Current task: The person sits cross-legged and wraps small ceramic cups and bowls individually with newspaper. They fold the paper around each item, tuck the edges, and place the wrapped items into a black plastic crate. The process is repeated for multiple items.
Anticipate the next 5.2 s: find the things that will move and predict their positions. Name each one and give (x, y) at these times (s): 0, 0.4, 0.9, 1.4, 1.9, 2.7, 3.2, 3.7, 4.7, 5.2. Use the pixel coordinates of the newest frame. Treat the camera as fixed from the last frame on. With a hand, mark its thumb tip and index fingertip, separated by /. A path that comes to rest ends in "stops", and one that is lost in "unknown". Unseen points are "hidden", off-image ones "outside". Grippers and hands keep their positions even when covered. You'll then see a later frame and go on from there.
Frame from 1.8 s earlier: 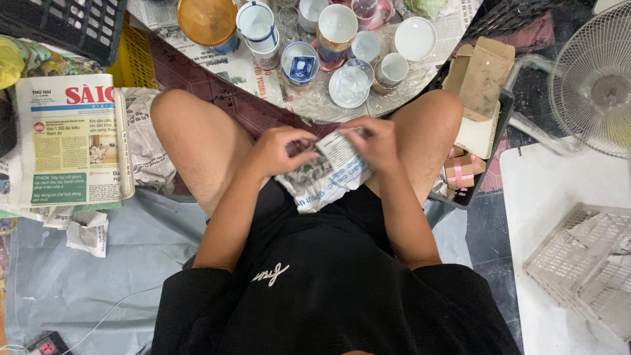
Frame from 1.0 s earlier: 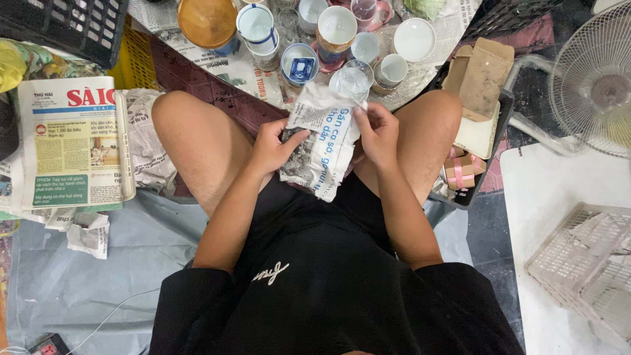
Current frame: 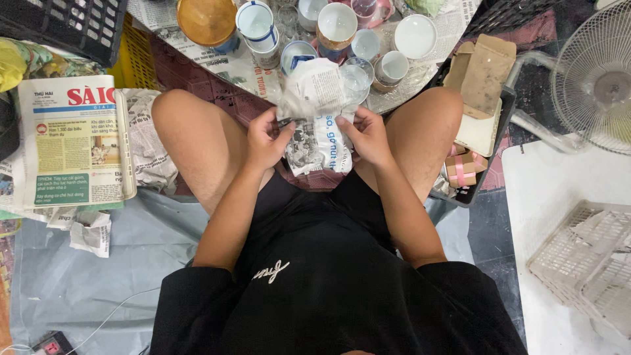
newspaper piece with blue headline: (315, 118) (319, 133) (315, 142) (319, 131) (321, 128) (320, 129) (317, 131) (324, 144) (333, 134) (330, 141)
left hand: (293, 126)/(294, 113) (285, 127)/(296, 126) (284, 130)/(296, 129) (299, 126)/(299, 118) (301, 131)/(302, 120) (292, 134)/(299, 118) (282, 138)/(298, 135) (323, 146)/(310, 142) (335, 165)/(331, 156) (326, 145)/(324, 136)
right hand: (340, 123)/(337, 114) (346, 120)/(341, 117) (337, 131)/(340, 126) (334, 127)/(338, 101) (339, 124)/(337, 117) (343, 128)/(339, 117) (350, 119)/(342, 119) (326, 134)/(328, 113) (343, 116)/(344, 112) (334, 123)/(335, 115)

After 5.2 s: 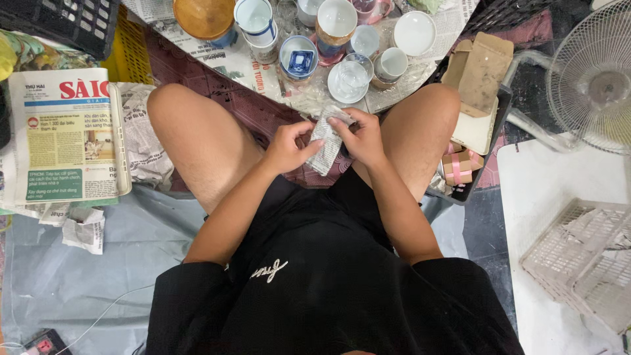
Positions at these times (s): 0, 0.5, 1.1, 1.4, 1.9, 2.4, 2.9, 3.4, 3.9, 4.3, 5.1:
newspaper piece with blue headline: (327, 140) (320, 120) (318, 140) (317, 142) (319, 134) (316, 129) (318, 137) (317, 130) (316, 129) (310, 137) hidden
left hand: (323, 144)/(322, 134) (312, 128)/(312, 123) (305, 133)/(315, 128) (300, 140)/(314, 139) (312, 133)/(310, 125) (310, 135)/(312, 121) (301, 139)/(316, 134) (298, 134)/(309, 119) (308, 130)/(308, 121) (308, 135)/(309, 125) unknown
right hand: (332, 122)/(333, 114) (328, 126)/(326, 123) (330, 130)/(326, 124) (336, 134)/(327, 135) (324, 137)/(330, 108) (325, 133)/(319, 125) (330, 138)/(319, 127) (322, 138)/(324, 122) (325, 128)/(324, 120) (323, 135)/(320, 126) (296, 134)/(285, 98)

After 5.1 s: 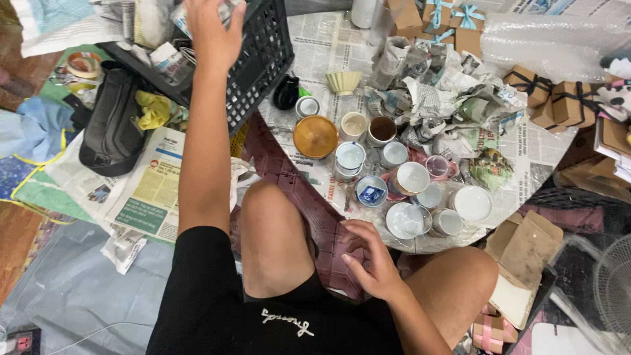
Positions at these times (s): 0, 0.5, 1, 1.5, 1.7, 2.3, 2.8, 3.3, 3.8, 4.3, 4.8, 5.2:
crumpled newspaper piece with orange patch: (428, 101) (428, 101) (428, 101) (429, 104) (435, 111) (458, 104) (394, 162) (387, 159) (311, 126) (200, 48) (185, 36) hidden
right hand: (348, 256)/(350, 228) (422, 183)/(416, 174) (441, 143)/(453, 125) (426, 131)/(439, 100) (425, 121)/(421, 111) (475, 101)/(474, 98) (400, 172)/(408, 157) (408, 171)/(412, 163) (375, 202)/(385, 185) (349, 221)/(355, 201) (353, 228)/(358, 209) (405, 208)/(409, 195)

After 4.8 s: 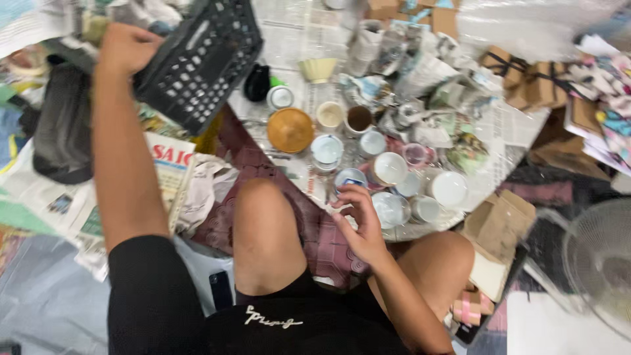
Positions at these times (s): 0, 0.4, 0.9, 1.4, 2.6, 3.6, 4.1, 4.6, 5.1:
newspaper piece with red and blue masthead: (406, 115) (406, 115) (406, 115) (416, 104) (389, 180) (377, 183) (367, 190) (382, 177) (379, 177)
small clear glass: hidden hidden hidden hidden (398, 182) (417, 179) (467, 165) (449, 163) (444, 164)
left hand: (163, 39)/(155, 37) (224, 65)/(224, 41) (386, 182)/(395, 171) (385, 176)/(393, 158) (380, 185)/(386, 174) (360, 164)/(366, 159) (369, 168)/(374, 164) (381, 206)/(381, 146) (379, 179)/(379, 154)
right hand: (336, 217)/(340, 198) (387, 192)/(391, 180) (403, 130)/(415, 101) (411, 116)/(419, 94) (385, 205)/(396, 182) (429, 184)/(436, 182) (470, 166)/(494, 152) (443, 171)/(454, 154) (439, 170)/(451, 155)

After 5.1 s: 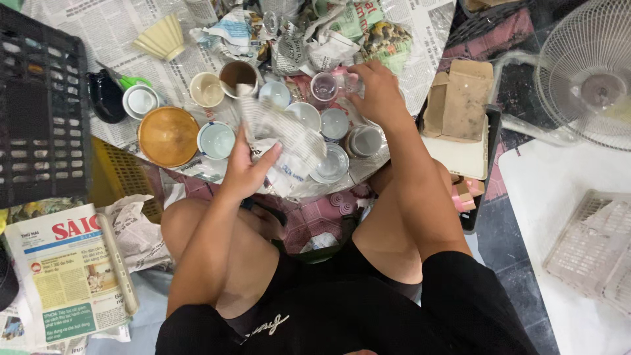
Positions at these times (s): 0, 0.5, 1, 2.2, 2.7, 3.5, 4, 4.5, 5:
newspaper piece with red and blue masthead: (279, 143) (279, 161) (264, 145) (269, 147) (275, 134) (277, 124) (272, 138) (284, 152) (284, 153)
left hand: (278, 147)/(264, 117) (271, 149)/(264, 121) (241, 139)/(231, 131) (247, 153)/(250, 153) (253, 143)/(253, 132) (251, 143)/(249, 128) (249, 149)/(249, 149) (270, 167)/(267, 141) (279, 157)/(277, 155)
right hand: (348, 93)/(352, 69) (287, 155)/(288, 118) (286, 131)/(293, 132) (313, 120)/(298, 124) (290, 127)/(311, 69) (294, 124)/(289, 113) (314, 124)/(297, 135) (297, 144)/(287, 111) (287, 138)/(285, 120)

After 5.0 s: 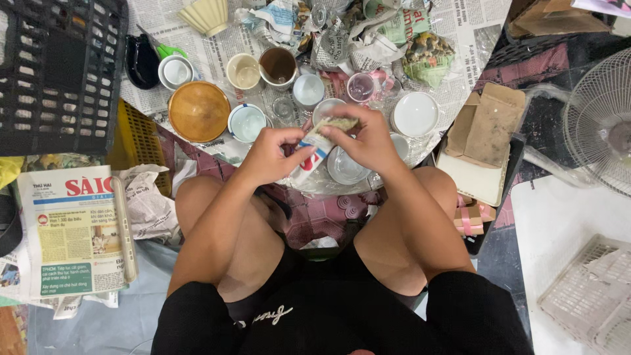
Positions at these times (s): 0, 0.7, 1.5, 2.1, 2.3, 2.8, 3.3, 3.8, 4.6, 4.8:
newspaper piece with red and blue masthead: (317, 146) (310, 128) (311, 136) (312, 136) (307, 138) (307, 130) (307, 135) (295, 137) outside outside
left hand: (311, 149)/(309, 146) (304, 136)/(302, 129) (296, 133)/(299, 119) (299, 136)/(304, 126) (287, 137)/(302, 134) (299, 132)/(300, 120) (301, 139)/(302, 129) (291, 143)/(288, 132) outside outside
right hand: (324, 131)/(325, 114) (321, 131)/(322, 123) (319, 132)/(316, 123) (322, 137)/(315, 124) (323, 142)/(310, 125) (316, 134)/(310, 119) outside outside (244, 279)/(252, 278) (247, 270)/(253, 269)

